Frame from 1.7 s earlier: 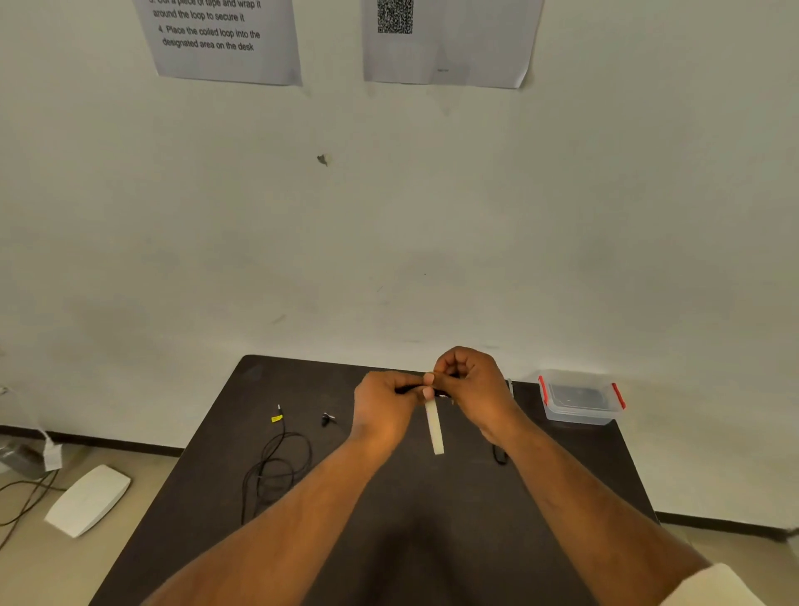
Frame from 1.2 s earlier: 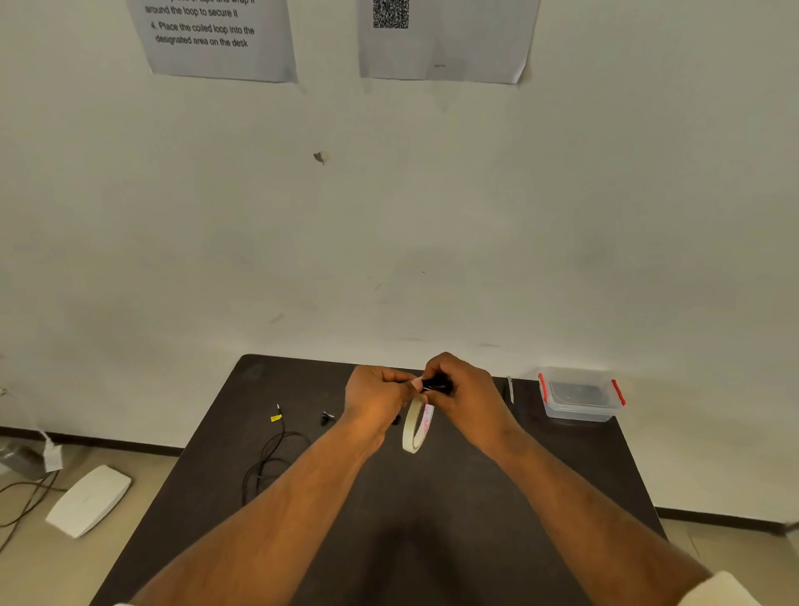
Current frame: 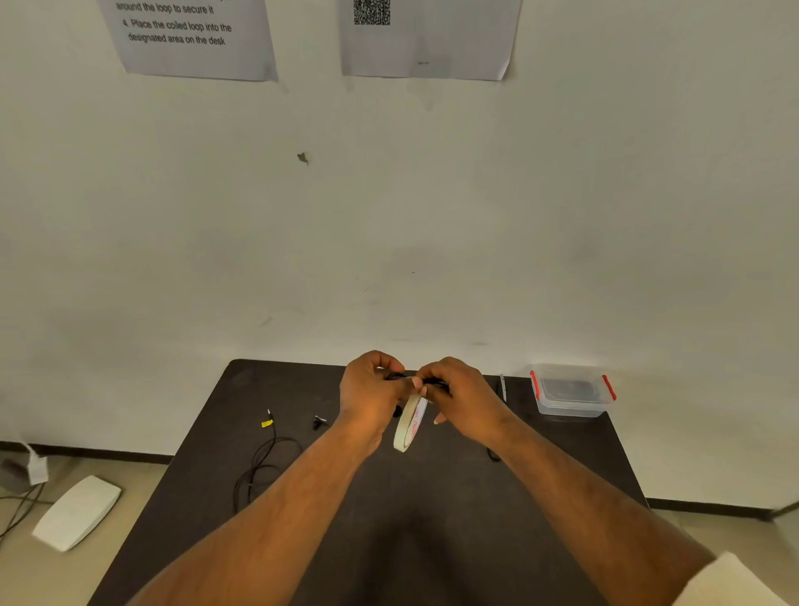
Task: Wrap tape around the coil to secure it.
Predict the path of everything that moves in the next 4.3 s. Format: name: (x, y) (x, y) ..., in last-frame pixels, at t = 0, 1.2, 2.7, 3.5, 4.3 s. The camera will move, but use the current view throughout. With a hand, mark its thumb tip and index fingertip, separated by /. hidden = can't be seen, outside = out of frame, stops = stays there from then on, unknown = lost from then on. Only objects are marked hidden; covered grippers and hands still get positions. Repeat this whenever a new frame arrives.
coiled black earphones: (415, 379) (398, 350) (395, 371) (382, 365) (374, 359)
roll of clear tape: (409, 421) (402, 379) (401, 356) (392, 403) (381, 397)
left hand: (418, 384)/(401, 373) (408, 377)/(402, 356) (401, 376)/(407, 366) (386, 379)/(393, 379) (380, 366)/(386, 367)
right hand: (415, 381)/(413, 382) (410, 356)/(405, 353) (406, 378)/(407, 375) (395, 371)/(387, 365) (380, 363)/(381, 361)

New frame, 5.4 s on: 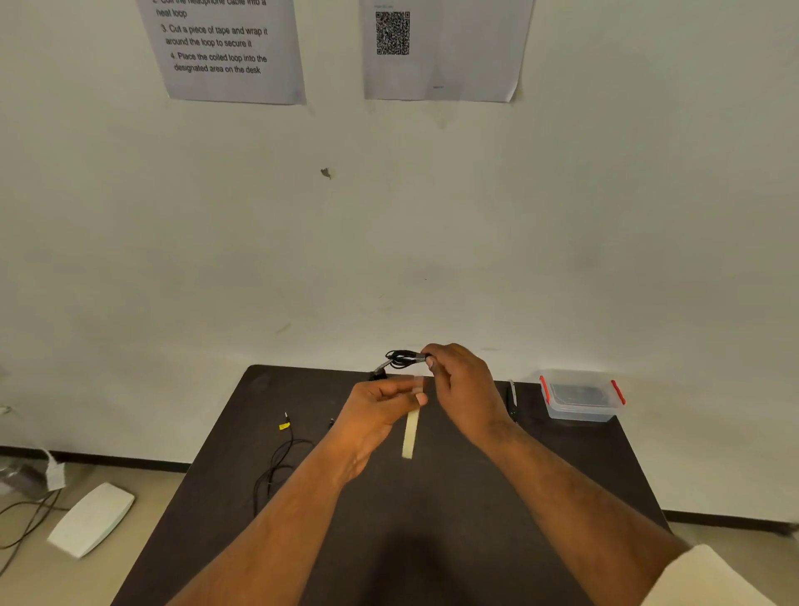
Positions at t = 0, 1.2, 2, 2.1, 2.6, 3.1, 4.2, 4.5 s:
coiled black earphones: (411, 359) (404, 374) (396, 383) (401, 387) (411, 376) (419, 387) (437, 409) (433, 411)
roll of clear tape: (411, 429) (397, 431) (398, 445) (394, 445) (397, 447) (397, 452) (429, 454) (423, 454)
black-handled scissors: (512, 406) (512, 406) (512, 406) (512, 406) (512, 406) (512, 406) (505, 381) (495, 386)
left hand: (424, 395)/(428, 384) (408, 394)/(416, 388) (412, 394)/(419, 396) (410, 397)/(415, 389) (417, 392)/(425, 394) (423, 408)/(428, 398) (431, 413)/(439, 420) (428, 417)/(436, 421)
right hand: (432, 359)/(421, 351) (420, 373)/(411, 372) (406, 381)/(410, 385) (402, 408)/(408, 387) (421, 375)/(413, 380) (429, 391)/(424, 387) (508, 433)/(517, 437) (518, 443)/(517, 429)

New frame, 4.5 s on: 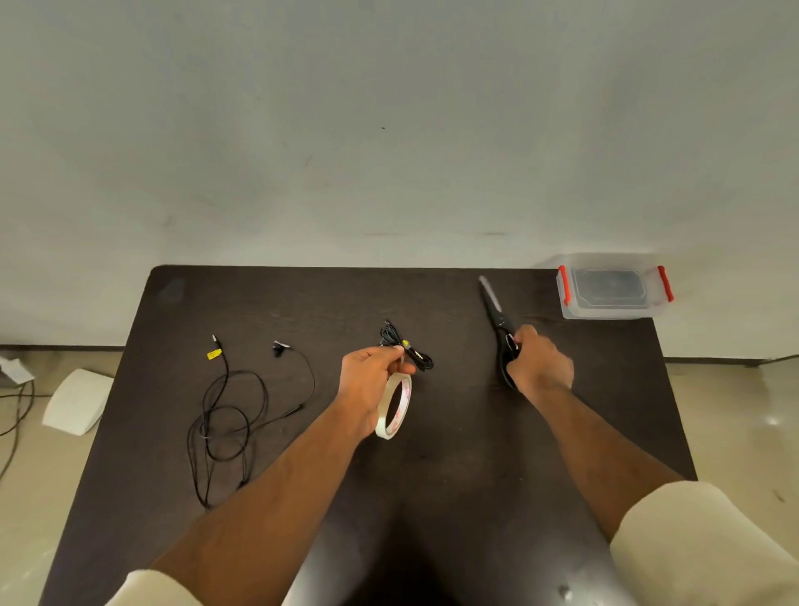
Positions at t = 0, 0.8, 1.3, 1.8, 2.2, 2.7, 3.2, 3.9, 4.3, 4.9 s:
coiled black earphones: (406, 345) (354, 350) (352, 349) (371, 343) (387, 348) (388, 351) (379, 356) (381, 357) (382, 359) (381, 374)
roll of clear tape: (393, 406) (333, 456) (325, 468) (363, 459) (353, 461) (360, 465) (357, 467) (358, 473) (357, 473) (366, 475)
black-handled scissors: (502, 331) (434, 449) (433, 467) (438, 448) (452, 437) (455, 430) (455, 432) (449, 433) (448, 436) (439, 417)
left hand: (399, 351)/(410, 360) (340, 385)/(353, 394) (333, 390)/(345, 403) (351, 383)/(365, 389) (366, 386)/(375, 392) (370, 391)/(386, 405) (360, 421)/(377, 402) (379, 430)/(383, 403) (377, 432)/(379, 405) (377, 433)/(371, 388)
right hand: (520, 364)/(520, 342) (457, 455)/(451, 451) (444, 474)/(455, 478) (444, 471)/(447, 455) (461, 473)/(457, 439) (467, 468)/(462, 441) (471, 471)/(468, 450) (464, 469)/(461, 458) (461, 477)/(456, 462) (448, 463)/(450, 444)

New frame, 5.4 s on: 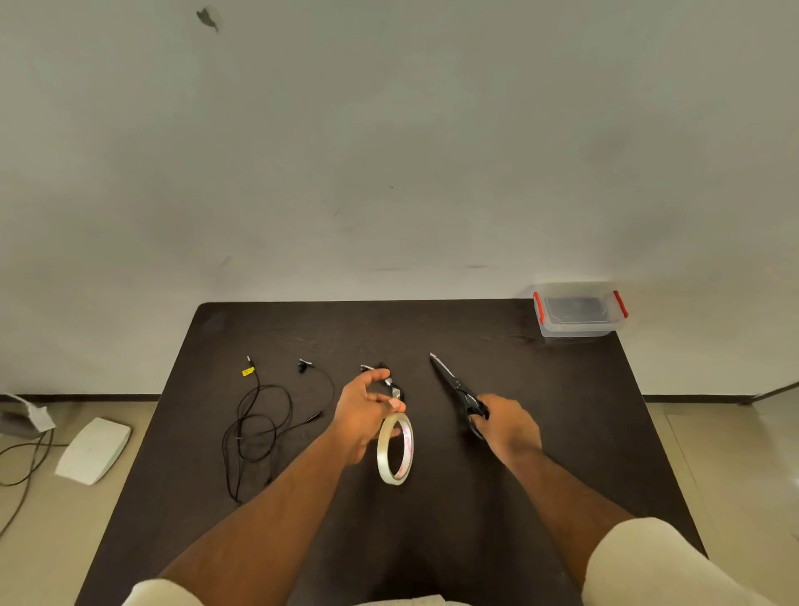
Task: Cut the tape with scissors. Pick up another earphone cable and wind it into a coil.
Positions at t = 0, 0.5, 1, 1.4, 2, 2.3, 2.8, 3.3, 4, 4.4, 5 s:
coiled black earphones: (391, 385) (391, 385) (391, 385) (389, 392) (460, 437) (507, 470) (513, 458) stops
roll of clear tape: (396, 449) (423, 440) (436, 439) (437, 436) stops
black earphone cable with yellow tag: (258, 426) (258, 426) (258, 426) (258, 426) (258, 426) (258, 426) (258, 426) (258, 426) (258, 426) (268, 430) (218, 362)
left hand: (401, 406)/(390, 375) (400, 412)/(383, 393) (368, 405)/(374, 383) (377, 387)/(390, 375) (447, 445)/(463, 453) (501, 458)/(508, 453) (503, 450)/(495, 438) (322, 458)/(324, 447) (212, 415)/(220, 410) (211, 413)/(216, 404) (202, 330)/(205, 340)
right hand: (474, 415)/(478, 408) (401, 460)/(431, 391) (426, 469)/(420, 396) (425, 470)/(422, 395) (477, 451)/(483, 417) (538, 476)/(538, 453) (555, 468)/(544, 459) (390, 442)/(391, 432) (270, 410)/(276, 414) (248, 382)/(251, 379) (241, 316)/(226, 308)

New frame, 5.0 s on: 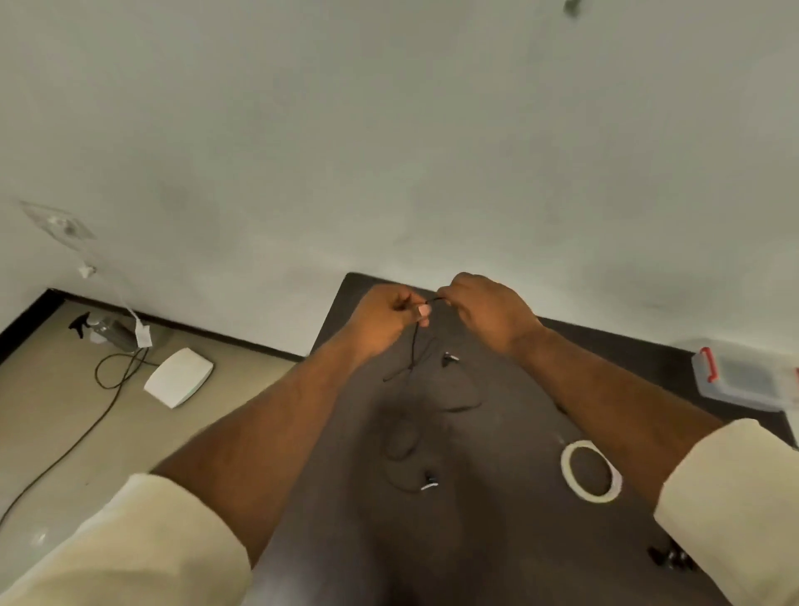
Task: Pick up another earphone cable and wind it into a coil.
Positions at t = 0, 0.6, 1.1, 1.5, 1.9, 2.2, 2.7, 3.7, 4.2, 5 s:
black earphone cable with yellow tag: (418, 344) (612, 296) (577, 242) (661, 218) (783, 204) outside (697, 224) outside (739, 214) outside
left hand: (426, 311)/(425, 321) (635, 205)/(696, 204) (650, 228)/(622, 242) (732, 178)/(721, 185) (674, 194)/(734, 223) (780, 197)/(761, 241) (685, 210)/(661, 203) (729, 178)/(754, 210) (729, 165)/(712, 170) (693, 193)/(785, 219)
right hand: (456, 306)/(439, 294) (772, 194)/(764, 152) (707, 220)/(690, 197) (677, 267)/(654, 242) outside outside (706, 231)/(681, 201) outside (741, 217)/(716, 182) outside

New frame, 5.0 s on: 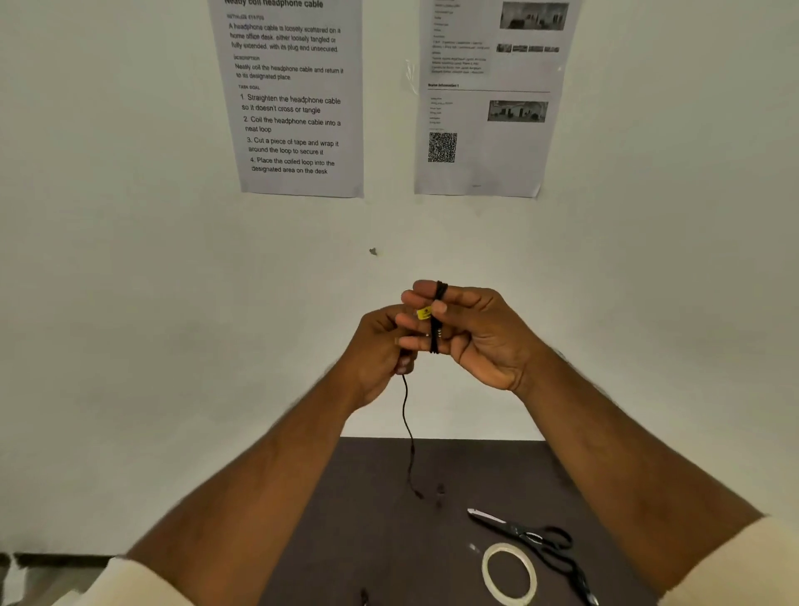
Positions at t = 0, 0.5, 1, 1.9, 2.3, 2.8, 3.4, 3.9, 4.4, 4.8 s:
black earphone cable with yellow tag: (436, 320) (433, 335) (431, 356) (439, 315) (417, 363) (427, 382) (450, 320) (421, 367) (432, 379) (424, 372)
left hand: (416, 330)/(431, 336) (435, 357)/(431, 371) (415, 314)/(418, 315) (431, 356)/(446, 362) (410, 372)/(402, 376) (410, 337)/(414, 343) (434, 376)/(450, 392) (407, 355)/(401, 361) (418, 337)/(421, 340) (412, 344)/(424, 375)
right hand: (433, 305)/(410, 288) (429, 330)/(416, 321) (422, 347)/(401, 343) (435, 306)/(422, 285) (415, 367)/(420, 380) (417, 375)/(398, 372) (453, 307)/(440, 290) (419, 375)/(412, 375) (419, 366)/(405, 373) (417, 353)/(398, 353)

